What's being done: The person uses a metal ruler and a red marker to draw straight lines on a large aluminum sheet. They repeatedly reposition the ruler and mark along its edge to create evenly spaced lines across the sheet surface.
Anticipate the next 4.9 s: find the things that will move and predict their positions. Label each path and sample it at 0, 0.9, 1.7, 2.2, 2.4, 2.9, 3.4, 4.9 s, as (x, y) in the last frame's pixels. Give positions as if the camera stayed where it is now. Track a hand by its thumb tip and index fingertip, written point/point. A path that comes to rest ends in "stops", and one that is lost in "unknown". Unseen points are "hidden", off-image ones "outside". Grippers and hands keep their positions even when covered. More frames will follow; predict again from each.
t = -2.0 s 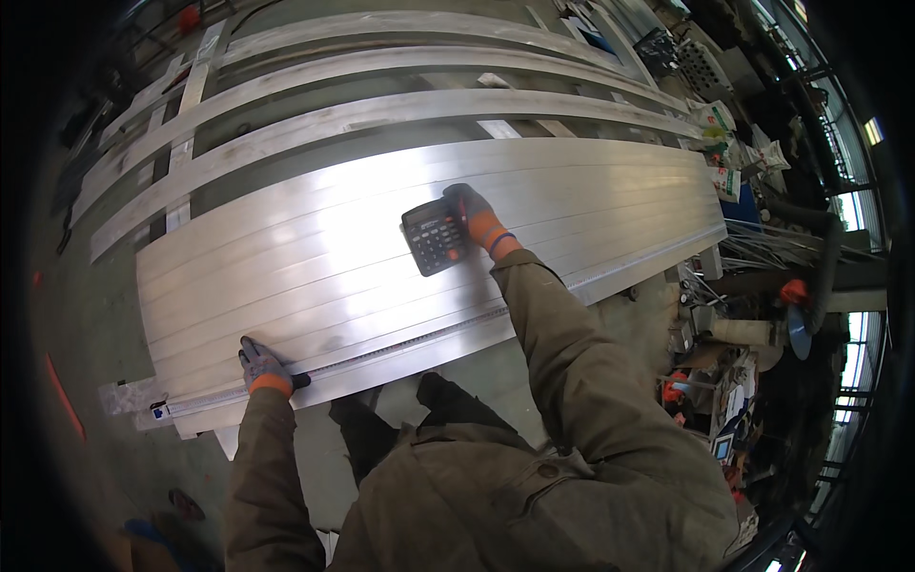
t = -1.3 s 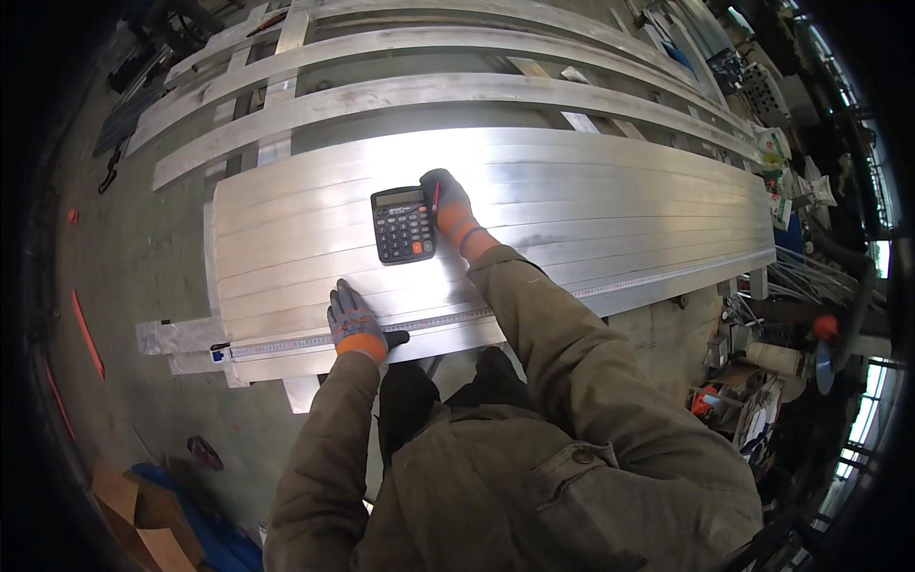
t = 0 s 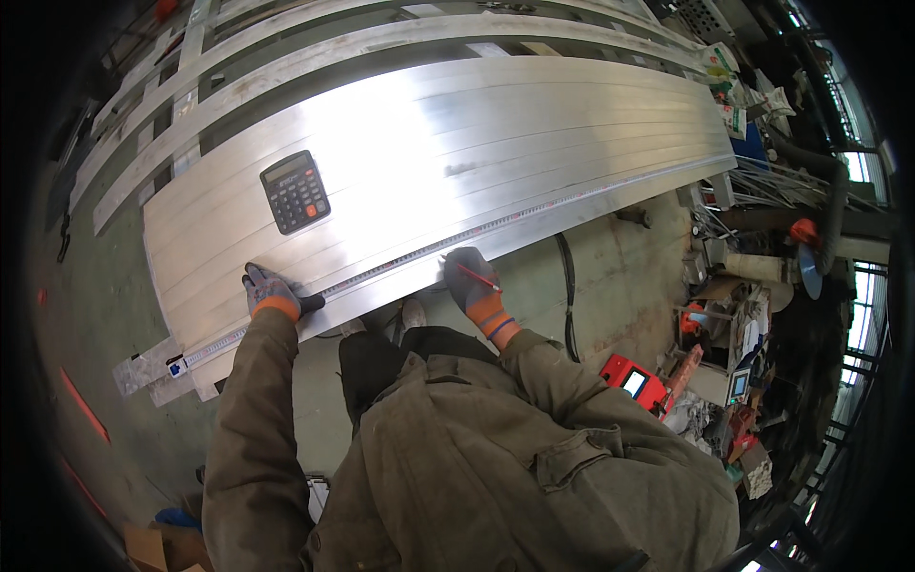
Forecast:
thin red marker: (473, 275) (445, 273) (440, 274) (440, 272) (441, 270) (358, 240) (397, 278) (405, 298)
right hand: (449, 264)/(451, 260) (414, 266)/(418, 263) (410, 268)/(415, 263) (410, 268)/(415, 265) (411, 267)/(416, 262) (348, 230)/(337, 212) (377, 262)/(377, 243) (377, 289)/(381, 286)

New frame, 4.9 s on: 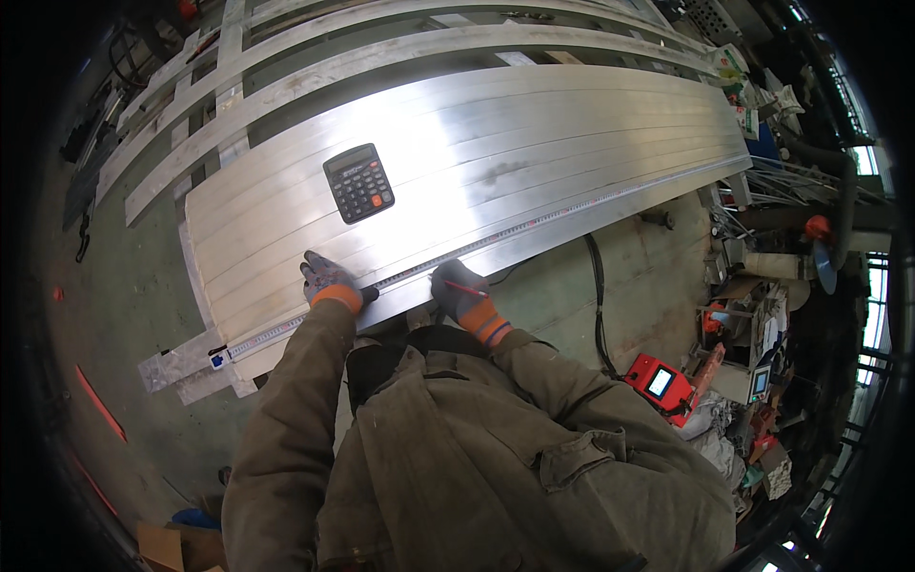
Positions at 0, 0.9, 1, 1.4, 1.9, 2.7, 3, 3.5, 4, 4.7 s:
thin red marker: (463, 287) (462, 284) (473, 281) (476, 279) (473, 281) (471, 278) (471, 276) (470, 276) (468, 276) (424, 242)
right hand: (435, 279)/(439, 276) (435, 273)/(439, 270) (441, 271)/(445, 269) (451, 269)/(453, 269) (444, 269)/(448, 269) (444, 272)/(447, 270) (442, 272)/(446, 270) (442, 273)/(445, 270) (443, 272)/(446, 270) (415, 232)/(407, 214)

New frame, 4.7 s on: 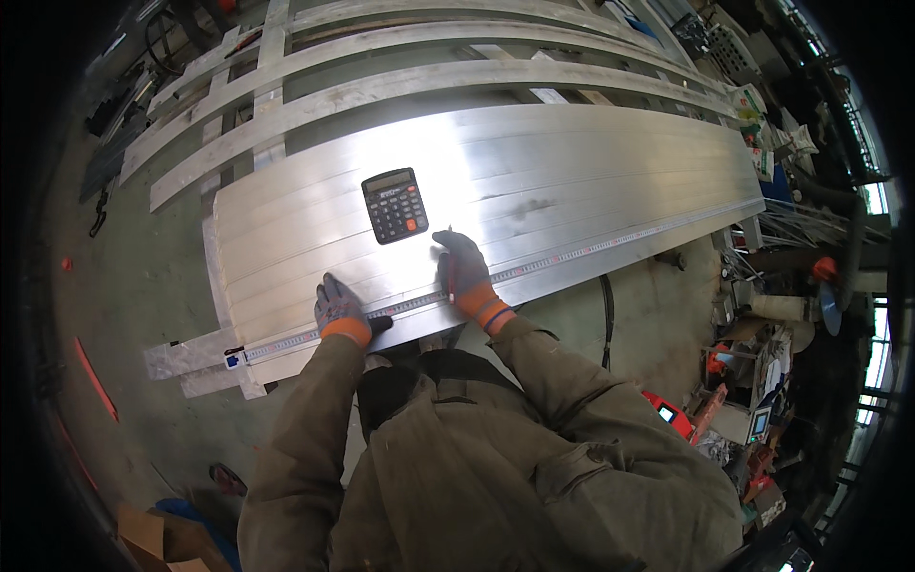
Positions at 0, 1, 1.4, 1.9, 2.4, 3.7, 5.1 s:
thin red marker: (452, 269) (466, 334) (462, 328) (464, 324) (457, 321) (470, 319) (459, 319)
left hand: (388, 324)/(331, 279) (358, 331)/(298, 300) (356, 325)/(292, 291) (355, 323)/(296, 293) (357, 327)/(292, 292) (352, 324)/(298, 294) (358, 330)/(302, 296)
right hand: (444, 259)/(438, 241) (438, 318)/(436, 310) (439, 317)/(443, 313) (437, 313)/(440, 309) (435, 312)/(438, 308) (443, 305)/(446, 302) (435, 309)/(437, 305)

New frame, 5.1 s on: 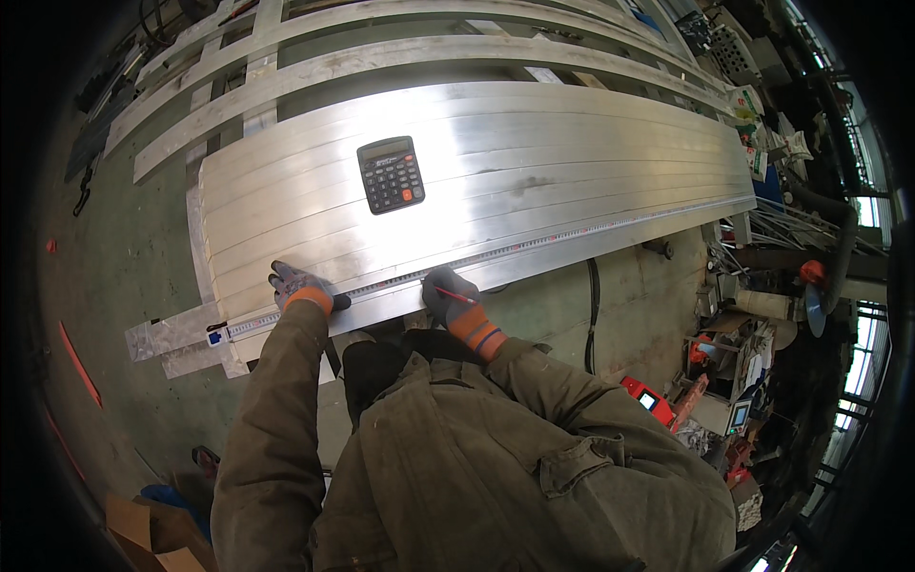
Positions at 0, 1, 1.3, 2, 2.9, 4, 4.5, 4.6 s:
thin red marker: (452, 295) (451, 292) (451, 291) (428, 222) (417, 327) (422, 306) stops
left hand: (345, 305)/(288, 268) (345, 304)/(288, 270) (344, 304)/(287, 268) (345, 305)/(280, 268) (320, 316)/(263, 268) (310, 307)/(265, 272) (321, 308)/(262, 269) (321, 307)/(262, 269)
right hand: (427, 284)/(429, 280) (428, 283)/(429, 281) (428, 282)/(429, 281) (426, 209)/(423, 192) (398, 312)/(403, 303) (398, 294)/(402, 292) stops

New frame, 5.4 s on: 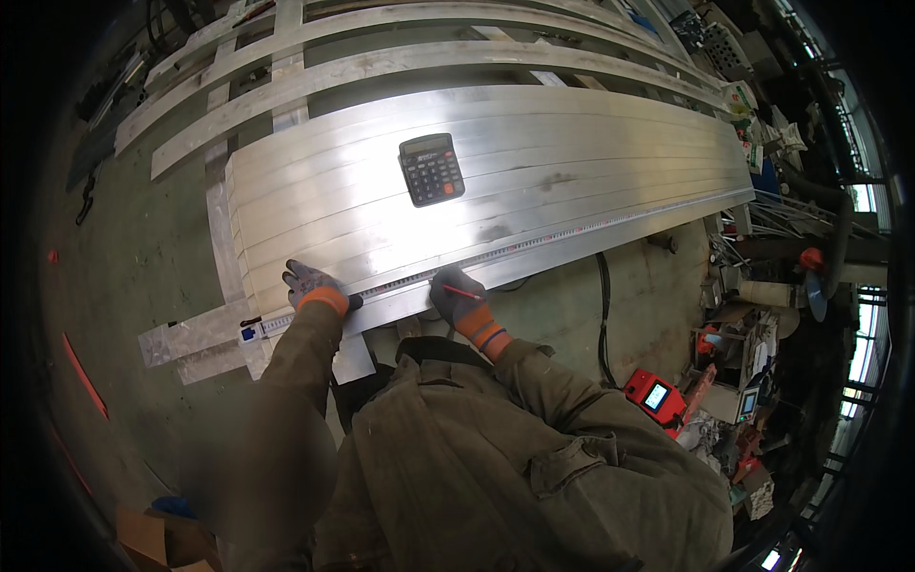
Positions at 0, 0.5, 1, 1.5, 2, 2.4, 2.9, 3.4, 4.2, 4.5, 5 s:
thin red marker: (459, 290) (458, 290) (459, 291) (459, 291) (459, 291) (460, 290) (460, 287) (468, 223) (467, 264) (434, 318) (429, 315)
right hand: (436, 284)/(437, 281) (436, 282)/(437, 280) (436, 283)/(437, 281) (436, 281)/(439, 280) (437, 282)/(439, 280) (435, 283)/(438, 281) (436, 283)/(440, 280) (465, 209)/(465, 191) (447, 250)/(445, 230) (409, 307)/(405, 292) (406, 304)/(409, 298)

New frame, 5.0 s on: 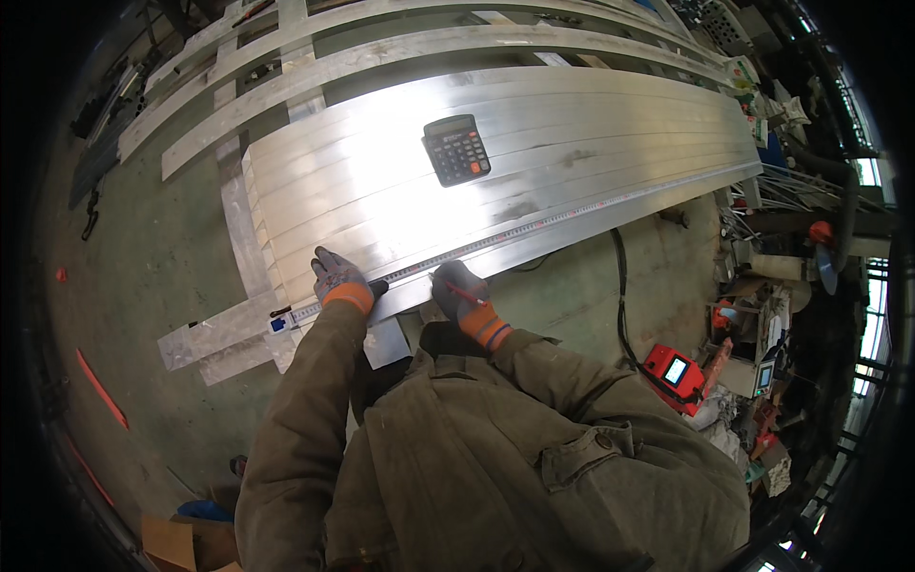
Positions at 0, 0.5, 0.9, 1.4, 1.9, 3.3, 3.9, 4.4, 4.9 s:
thin red marker: (462, 293) (464, 288) (462, 282) (462, 282) (459, 281) (457, 278) (458, 276) (504, 233) (492, 203)
right hand: (438, 283)/(441, 277) (435, 278)/(440, 273) (436, 274)/(441, 270) (434, 273)/(438, 271) (434, 274)/(438, 271) (434, 274)/(436, 273) (434, 273)/(437, 271) (492, 209)/(487, 196) (488, 190)/(485, 173)

